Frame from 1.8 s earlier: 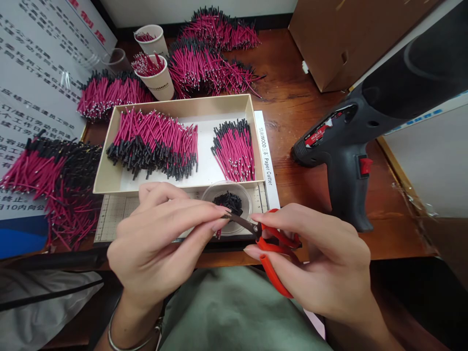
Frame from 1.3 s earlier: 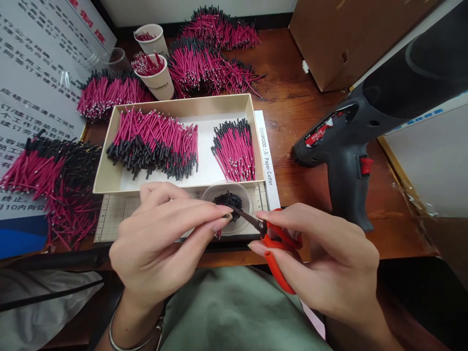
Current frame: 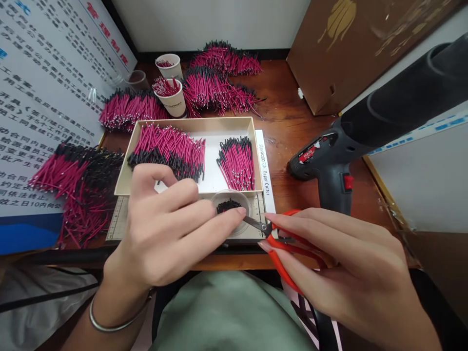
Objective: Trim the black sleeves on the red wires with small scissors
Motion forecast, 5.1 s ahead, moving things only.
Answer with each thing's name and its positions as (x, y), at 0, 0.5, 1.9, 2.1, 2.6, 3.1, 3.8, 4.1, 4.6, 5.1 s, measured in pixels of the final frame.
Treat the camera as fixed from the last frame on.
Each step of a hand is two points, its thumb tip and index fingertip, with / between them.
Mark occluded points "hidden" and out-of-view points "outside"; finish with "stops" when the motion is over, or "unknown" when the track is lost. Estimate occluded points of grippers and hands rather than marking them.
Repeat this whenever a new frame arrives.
small red-handled scissors: (276, 237) (316, 232) (271, 224) (269, 224) (274, 225) (273, 223) (267, 228) (266, 228) (264, 229) (268, 237)
left hand: (222, 207)/(239, 214) (236, 198)/(225, 214) (144, 132)/(145, 143) (143, 135)/(148, 143) (134, 150)/(138, 163) (180, 209)/(187, 226) (176, 215)/(196, 200) (176, 203)/(187, 231) (196, 166)/(203, 170) (210, 163)/(209, 173)
right hand: (276, 231)/(270, 226) (296, 228)/(285, 218) (264, 219)/(254, 217) (265, 219)/(254, 216) (268, 220)/(256, 218) (265, 221)/(254, 216) (260, 223)/(250, 222) (261, 222)/(250, 222) (255, 223)/(249, 221) (257, 231)/(250, 227)

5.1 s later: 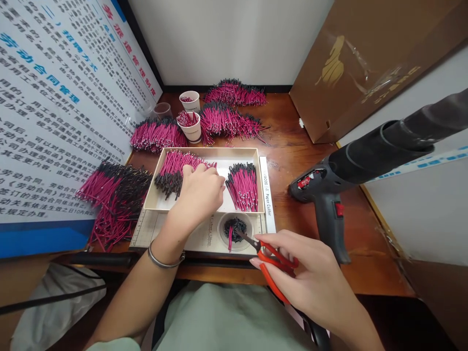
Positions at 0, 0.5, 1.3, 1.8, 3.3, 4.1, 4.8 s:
small red-handled scissors: (265, 253) (274, 244) (266, 240) (264, 250) (261, 258) stops
red wire with black sleeve: hidden hidden (211, 224) (217, 234) (220, 239) (217, 242) (218, 243)
left hand: (219, 185)/(218, 192) (223, 181)/(222, 191) (214, 217)/(223, 207) (219, 227)/(229, 233) (225, 231)/(230, 238) (225, 236)/(229, 242) (225, 237)/(230, 242)
right hand: (257, 248)/(251, 245) (272, 241)/(260, 235) (262, 240)/(253, 234) (253, 247)/(250, 240) (250, 257)/(255, 255) (251, 258)/(256, 253) (250, 256)/(252, 254)

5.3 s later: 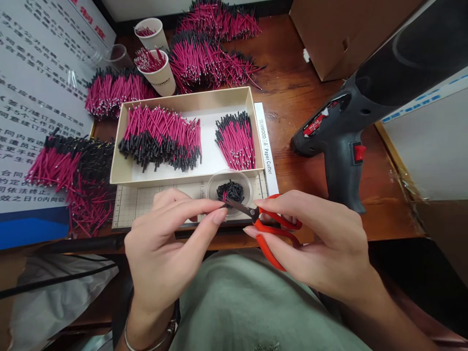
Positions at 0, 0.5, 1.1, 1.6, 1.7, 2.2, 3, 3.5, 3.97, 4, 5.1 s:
small red-handled scissors: (263, 221) (262, 221) (269, 215) (268, 217) (268, 221) (283, 216) (294, 217) (296, 220) (292, 220) stops
red wire with black sleeve: (207, 213) (206, 212) (206, 210) (206, 213) (206, 213) (114, 103) hidden hidden hidden hidden hidden
left hand: (217, 206)/(226, 207) (218, 206)/(225, 208) (214, 202)/(222, 211) (210, 203)/(224, 213) (209, 204)/(225, 214) (92, 81)/(127, 97) (129, 139)/(143, 142) (205, 134)/(205, 137) (211, 140)/(211, 149) (211, 141)/(211, 149) (218, 126)/(216, 126)
right hand: (254, 219)/(255, 219) (252, 219)/(252, 218) (255, 216)/(254, 214) (255, 218)/(255, 215) (254, 221)/(254, 220) (271, 211)/(272, 207) (277, 214)/(276, 213) (280, 216)/(280, 212) (276, 217)/(275, 214) stops

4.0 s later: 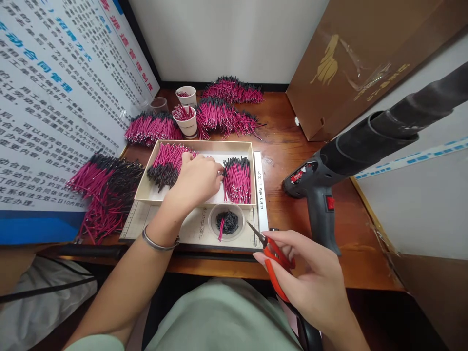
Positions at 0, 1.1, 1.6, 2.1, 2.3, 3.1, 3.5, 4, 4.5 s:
small red-handled scissors: (271, 250) (272, 252) (260, 244) (258, 249) (257, 247) (256, 244) (259, 243) (256, 245) (255, 246)
red wire with black sleeve: hidden (215, 170) (217, 217) (219, 221) (221, 225) stops
left hand: (217, 174)/(216, 180) (224, 169)/(223, 167) (228, 206)/(228, 209) (223, 218)/(231, 220) (221, 222)/(234, 222) (224, 222)/(237, 225) (227, 223)/(235, 225) (223, 222)/(234, 227) (223, 221)/(234, 226)
right hand: (260, 246)/(259, 243) (260, 248)/(259, 244) (248, 242)/(248, 236) (244, 246)/(245, 240) (242, 247)/(244, 242) (244, 244)/(246, 238) (246, 241)/(247, 236) (247, 246)/(245, 241) (244, 245)/(242, 242)

